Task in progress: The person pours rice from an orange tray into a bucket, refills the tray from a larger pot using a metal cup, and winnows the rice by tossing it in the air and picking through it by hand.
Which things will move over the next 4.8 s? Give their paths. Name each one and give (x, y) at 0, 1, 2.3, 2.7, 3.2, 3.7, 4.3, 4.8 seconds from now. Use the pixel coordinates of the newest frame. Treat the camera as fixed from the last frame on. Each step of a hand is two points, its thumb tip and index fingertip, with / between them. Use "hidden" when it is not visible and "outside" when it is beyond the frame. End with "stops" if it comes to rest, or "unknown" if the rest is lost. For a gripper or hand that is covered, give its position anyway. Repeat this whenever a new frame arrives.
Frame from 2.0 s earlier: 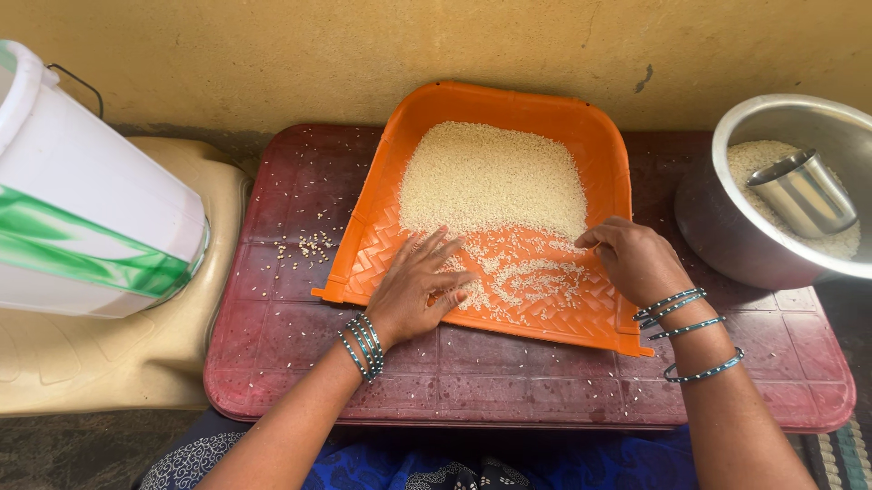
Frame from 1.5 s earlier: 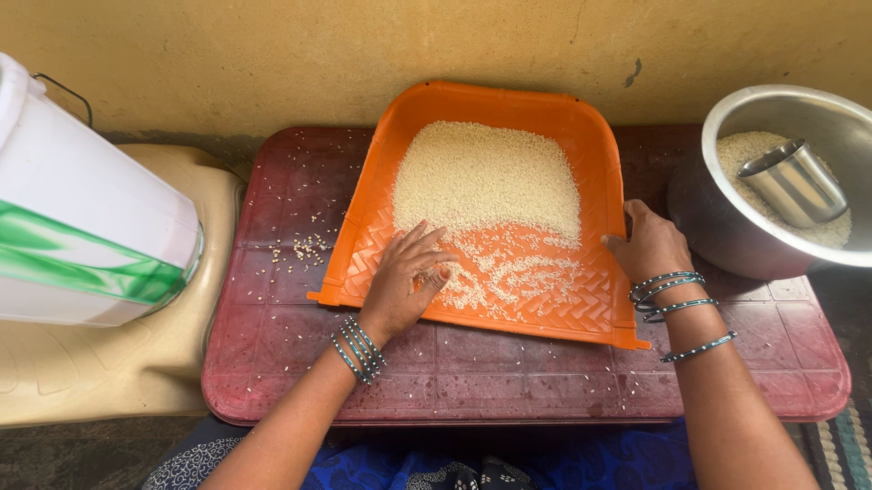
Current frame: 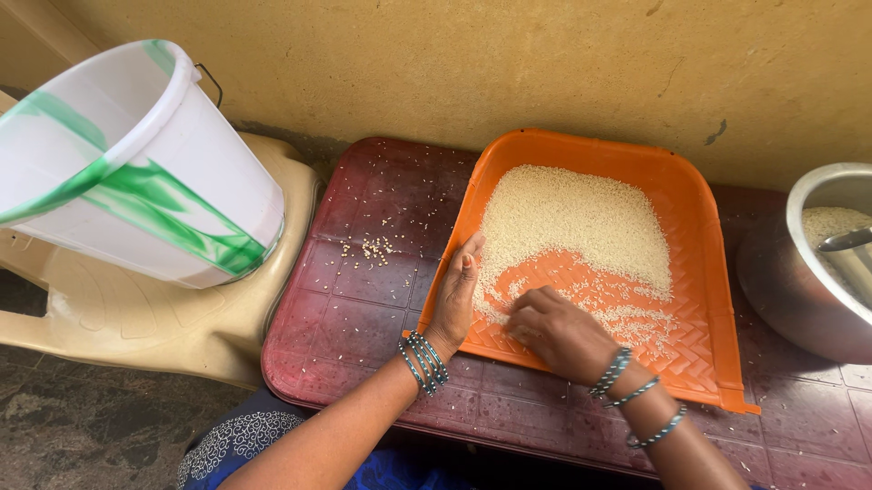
left hand: (465, 257)/(479, 233) (502, 277)/(509, 249) (487, 266)/(492, 237) (488, 264)/(497, 239) (507, 281)/(516, 263) (461, 245)/(475, 229) (461, 252)/(477, 235) (470, 255)/(482, 234)
right hand: (514, 339)/(506, 323) (675, 297)/(663, 290) (657, 273)/(637, 240) (604, 285)/(593, 264) (585, 332)/(583, 322) (664, 263)/(647, 261) (598, 279)/(592, 243) (550, 324)/(548, 323)

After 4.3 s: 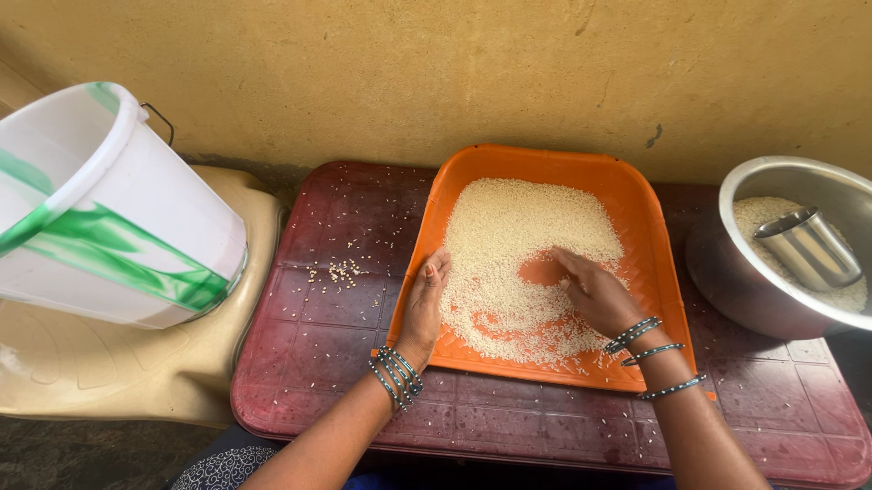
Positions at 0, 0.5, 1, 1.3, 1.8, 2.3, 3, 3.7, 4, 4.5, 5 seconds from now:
orange plastic winnowing tray: (538, 265) (538, 265) (538, 265) (538, 265) (538, 265) (538, 265) (538, 265) (538, 265) (530, 265) (528, 278) (530, 286)
batch of white rice grains: (529, 255) (532, 251) (532, 252) (533, 253) (535, 255) (534, 253) (534, 252) (537, 257) (524, 261) (520, 274) (533, 278)
left hand: (428, 267)/(443, 249) (435, 269)/(447, 248) (445, 270)/(456, 248) (474, 286)/(478, 261) (453, 274)/(464, 256) (458, 273)/(473, 264) (435, 267)/(446, 245) (475, 275)/(481, 247) (432, 257)/(411, 213) (406, 316)/(411, 257) (448, 290)/(436, 258)
right hand: (560, 282)/(552, 247) (518, 328)/(517, 328) (564, 289)/(549, 283) (515, 314)/(498, 295) (581, 285)/(578, 280) (606, 268)/(598, 260) (512, 331)/(511, 329) (569, 297)/(559, 291) (582, 278)/(575, 272) (571, 289)/(564, 272) (512, 299)/(494, 263)

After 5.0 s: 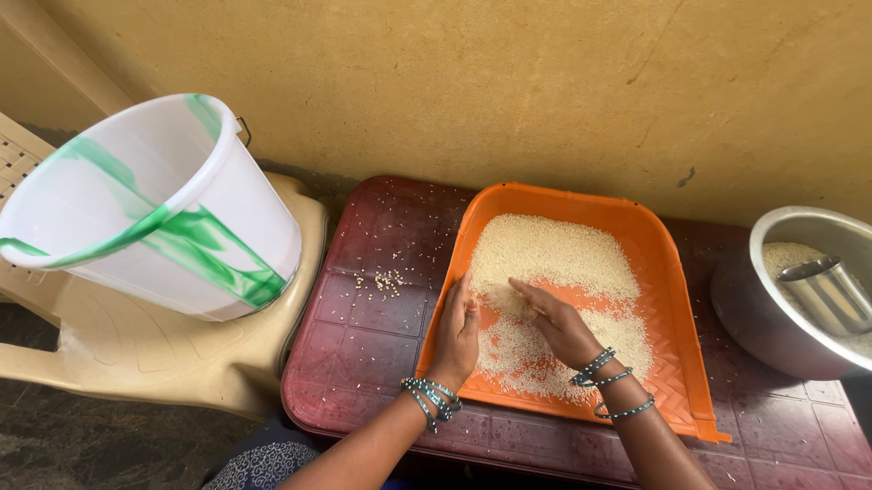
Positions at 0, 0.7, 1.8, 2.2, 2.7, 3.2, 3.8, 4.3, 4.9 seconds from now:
left hand: (477, 301)/(465, 270) (467, 288)/(463, 261) (483, 299)/(475, 265) (517, 326)/(496, 287) (544, 350)/(536, 306) (478, 268)/(497, 264) (505, 289)/(520, 271) (547, 353)/(545, 346) (563, 318)/(575, 293)
right hand: (535, 314)/(519, 278) (497, 342)/(487, 330) (663, 296)/(656, 283) (665, 326)/(657, 313) (615, 320)/(610, 301) (612, 313)/(608, 297) (632, 307)/(623, 288) (616, 309)/(612, 295) (624, 303)/(612, 295)

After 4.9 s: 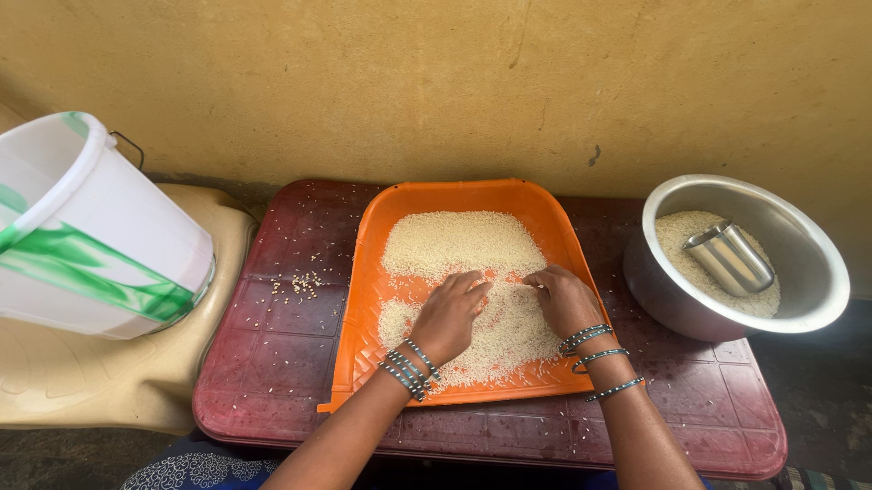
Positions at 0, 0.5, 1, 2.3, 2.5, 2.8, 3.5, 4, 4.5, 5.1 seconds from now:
left hand: (479, 309)/(492, 283) (403, 312)/(430, 288) (413, 311)/(403, 277) (433, 335)/(434, 286) (423, 328)/(430, 290) (422, 328)/(429, 292) (408, 303)/(410, 273) (404, 296)/(408, 273) stops
right hand: (538, 289)/(528, 282) (540, 293)/(536, 277) (435, 350)/(420, 324) (517, 310)/(517, 296) (498, 307)/(490, 299) (471, 321)/(469, 314) (412, 358)/(412, 309) (524, 318)/(516, 313) (546, 285)/(537, 261) (528, 295)/(525, 252)

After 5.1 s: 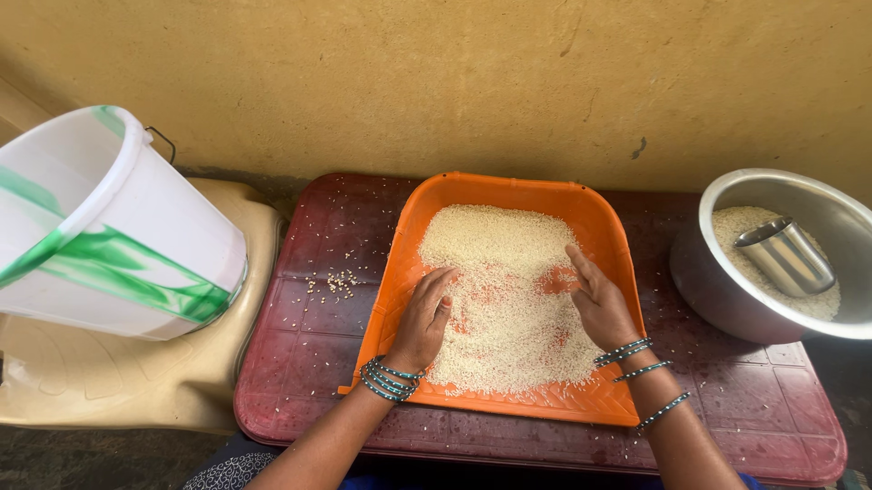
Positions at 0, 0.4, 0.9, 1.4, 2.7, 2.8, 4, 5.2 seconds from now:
left hand: (451, 295)/(454, 270) (450, 296)/(456, 271) (448, 297)/(457, 272) (455, 299)/(463, 274) (432, 300)/(443, 272) (439, 299)/(443, 268) (439, 289)/(443, 261) (451, 295)/(455, 265)
right hand: (576, 293)/(572, 248) (518, 310)/(512, 262) (550, 318)/(548, 312) (596, 279)/(591, 269) (569, 315)/(566, 316) (576, 307)/(569, 305) (509, 280)/(483, 274) (545, 325)/(530, 292)

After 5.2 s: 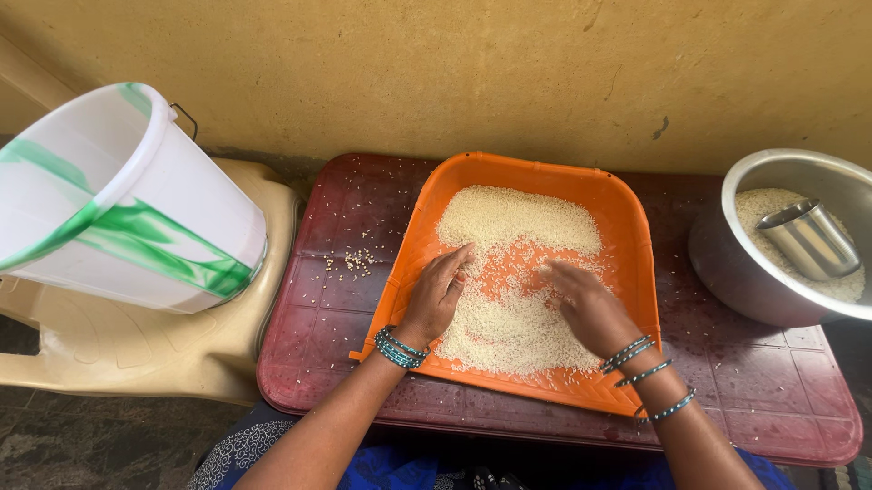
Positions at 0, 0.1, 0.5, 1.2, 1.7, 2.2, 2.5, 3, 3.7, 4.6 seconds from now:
left hand: (465, 272)/(470, 243) (466, 275)/(472, 245) (463, 273)/(471, 242) (453, 288)/(467, 288) (456, 286)/(474, 276) (452, 288)/(472, 269) (457, 291)/(482, 269) (453, 288)/(477, 276) (461, 288)/(479, 277) (490, 268)/(494, 278)
right hand: (558, 304)/(545, 271) (571, 283)/(576, 241) (567, 269)/(559, 240) (558, 289)/(559, 294) (548, 270)/(533, 239) (520, 298)/(513, 296) (531, 288)/(497, 272) (516, 297)/(490, 289) (556, 278)/(538, 274) (601, 272)/(583, 262)

